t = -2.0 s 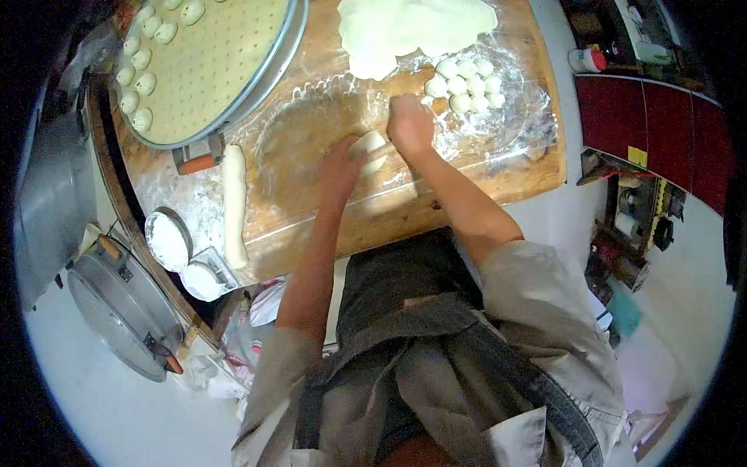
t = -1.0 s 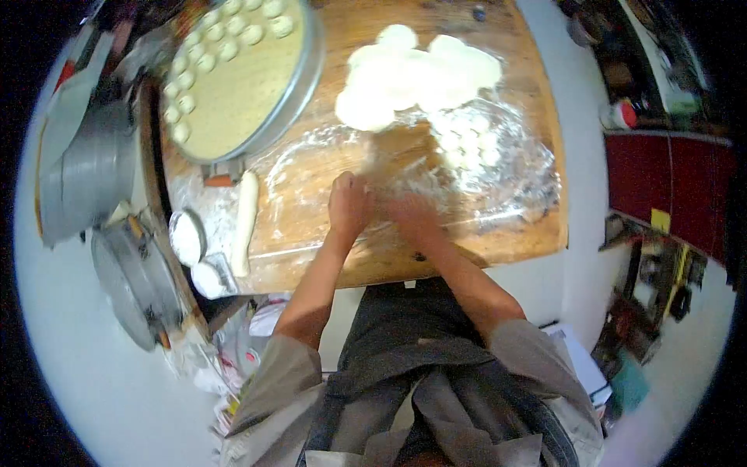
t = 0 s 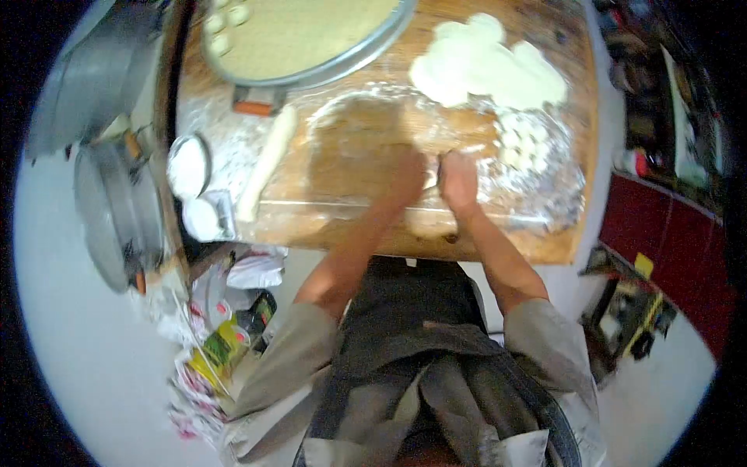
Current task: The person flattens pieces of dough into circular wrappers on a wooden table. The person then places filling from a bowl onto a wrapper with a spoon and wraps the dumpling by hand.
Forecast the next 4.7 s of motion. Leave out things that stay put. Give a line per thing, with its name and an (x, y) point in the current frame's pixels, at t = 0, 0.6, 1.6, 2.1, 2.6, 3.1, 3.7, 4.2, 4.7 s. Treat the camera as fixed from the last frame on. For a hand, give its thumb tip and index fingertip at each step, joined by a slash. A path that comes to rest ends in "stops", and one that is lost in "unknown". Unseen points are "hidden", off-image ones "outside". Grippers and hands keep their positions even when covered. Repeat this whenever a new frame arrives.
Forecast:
thin wooden rolling pin: (430, 187) (424, 194) (412, 153) (426, 186) hidden hidden (447, 178) (442, 171) (441, 159)
white dough piece: (428, 179) (409, 180) (403, 173) (392, 168) (411, 61) stops
white dough piece: hidden hidden hidden hidden hidden hidden hidden (431, 186) (435, 167)
left hand: (426, 175)/(424, 164) (406, 179)/(405, 172) (393, 159)/(390, 152) (388, 160)/(387, 152) (516, 168)/(521, 149) (466, 163)/(468, 139) (447, 186)/(444, 176) (429, 184)/(432, 171) (436, 167)/(431, 164)
right hand: (443, 168)/(444, 167) (437, 170)/(438, 163) (427, 137)/(427, 138) (419, 183)/(423, 173) (443, 198)/(443, 185) (459, 207)/(458, 195) (462, 167)/(461, 162) (461, 158)/(460, 156) (456, 148)/(456, 145)

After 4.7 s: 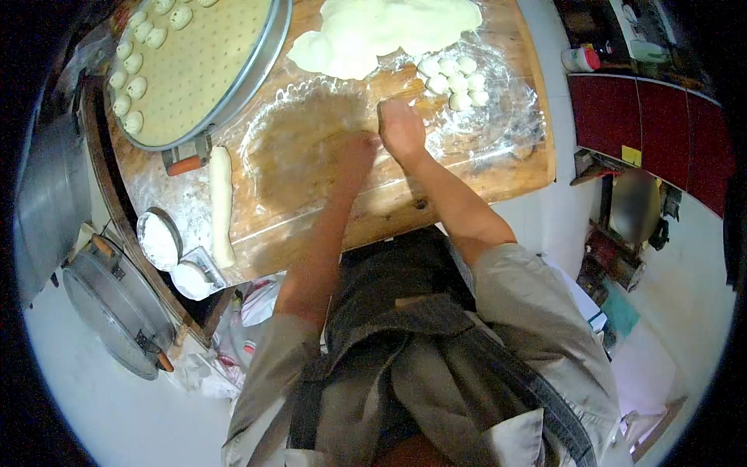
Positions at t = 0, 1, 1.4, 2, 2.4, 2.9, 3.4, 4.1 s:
thin wooden rolling pin: (376, 133) (386, 179) (385, 148) hidden hidden hidden (385, 139) (381, 149)
white dough piece: (375, 142) (353, 164) (356, 156) (311, 78) stops
white dough piece: hidden hidden hidden (447, 84) (412, 106) hidden hidden (375, 154)
left hand: (375, 142)/(370, 141) (338, 150)/(336, 144) (347, 150)/(343, 139) (443, 93)/(447, 67) (420, 116)/(407, 98) (406, 108)/(402, 77) (390, 146)/(387, 132) (372, 161)/(369, 152)
right hand: (386, 116)/(385, 113) (403, 158)/(400, 154) (387, 144)/(386, 129) (398, 168)/(394, 155) (404, 167)/(402, 156) (404, 169)/(403, 160) (396, 125)/(393, 115) (397, 132)/(395, 131)

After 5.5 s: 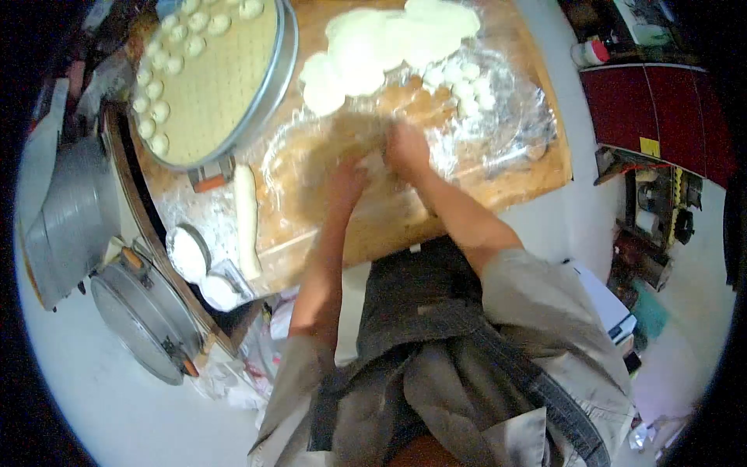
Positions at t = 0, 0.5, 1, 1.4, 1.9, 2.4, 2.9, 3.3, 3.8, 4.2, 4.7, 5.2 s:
thin wooden rolling pin: (381, 152) hidden hidden hidden (394, 148) (402, 182) (407, 192) (403, 191) (403, 182) (406, 184) (407, 188) (444, 159)
white dough piece: hidden hidden (407, 138) (402, 150) (396, 164) (391, 176) (386, 175) (372, 179) (368, 181) (384, 141) hidden hidden
left hand: (364, 167)/(354, 152) (409, 108)/(400, 89) (414, 143)/(407, 123) (412, 129)/(401, 103) (403, 162)/(400, 150) (383, 179)/(382, 174) (374, 168)/(374, 161) (363, 170)/(364, 165) (353, 181)/(350, 174) (377, 153)/(377, 141) (358, 206)/(351, 194) (401, 179)/(398, 167)
right hand: (394, 142)/(394, 133) (404, 174)/(403, 166) (416, 177)/(414, 170) (424, 177)/(421, 169) (407, 134)/(404, 128) (410, 153)/(408, 151) (413, 168)/(414, 166) (409, 164)/(410, 162) (410, 163)/(409, 161) (415, 172)/(417, 172) (429, 193)/(428, 182) (482, 168)/(481, 159)

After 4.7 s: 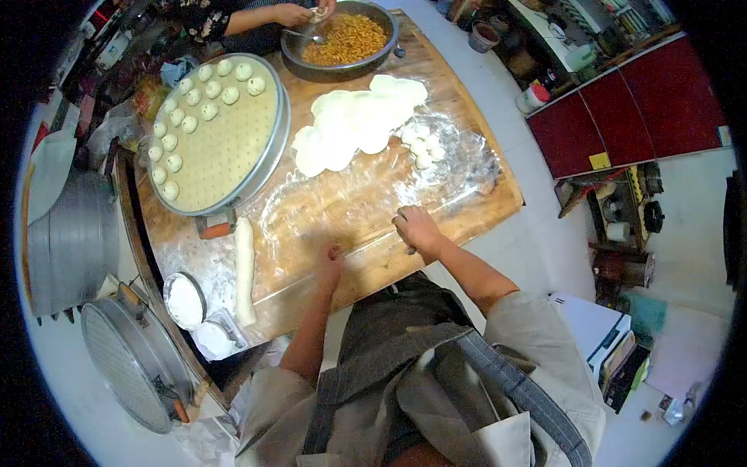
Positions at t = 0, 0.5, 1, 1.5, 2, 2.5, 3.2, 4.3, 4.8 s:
thin wooden rolling pin: (383, 235) (410, 205) (413, 189) stops
round dough wrapper: hidden hidden hidden hidden hidden hidden hidden (443, 111) (441, 95)
left hand: (343, 253)/(336, 244) (377, 221)/(373, 213) (414, 151)/(391, 143) (376, 212)/(365, 209) (477, 180)/(469, 181) (486, 116)/(475, 117) (431, 85)/(415, 80) (434, 109)/(427, 108) (440, 100)/(434, 100)
right hand: (401, 232)/(399, 223) (440, 203)/(438, 195) (438, 155)/(430, 149) (455, 126)/(443, 116) (585, 203)/(588, 203) (543, 109)/(539, 110) (485, 46)/(480, 47) (395, 41)/(391, 43) (399, 40)/(390, 43)

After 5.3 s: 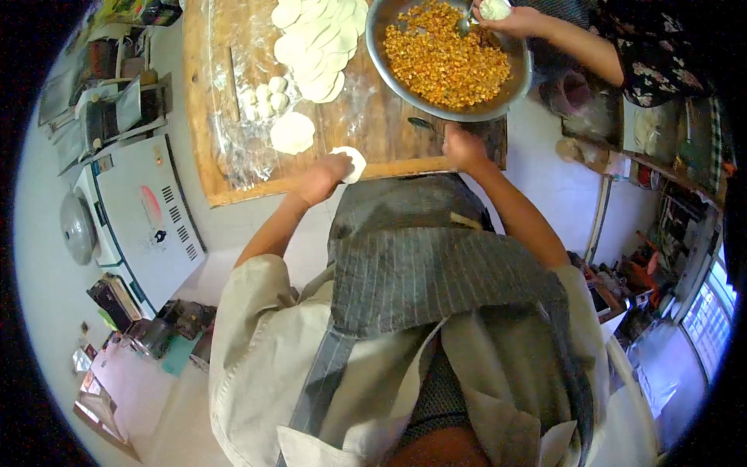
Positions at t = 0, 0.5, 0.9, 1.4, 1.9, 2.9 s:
round dough wrapper: (348, 163) (294, 106) (321, 37) (404, 57) (440, 66) (436, 71)
metal spoon: (430, 126) (452, 94) (485, 90) (477, 88) (451, 70) (478, 85)
left hand: (343, 180)/(351, 166) (282, 107)/(290, 92) (308, 46)/(325, 10) (404, 57)/(404, 47) (426, 48)/(442, 51) (429, 48)/(444, 54)
right hand: (447, 145)/(450, 129) (470, 122)/(472, 116) (498, 104)/(497, 105) (482, 101)/(478, 96) (476, 105)/(473, 95) (484, 96)/(481, 87)

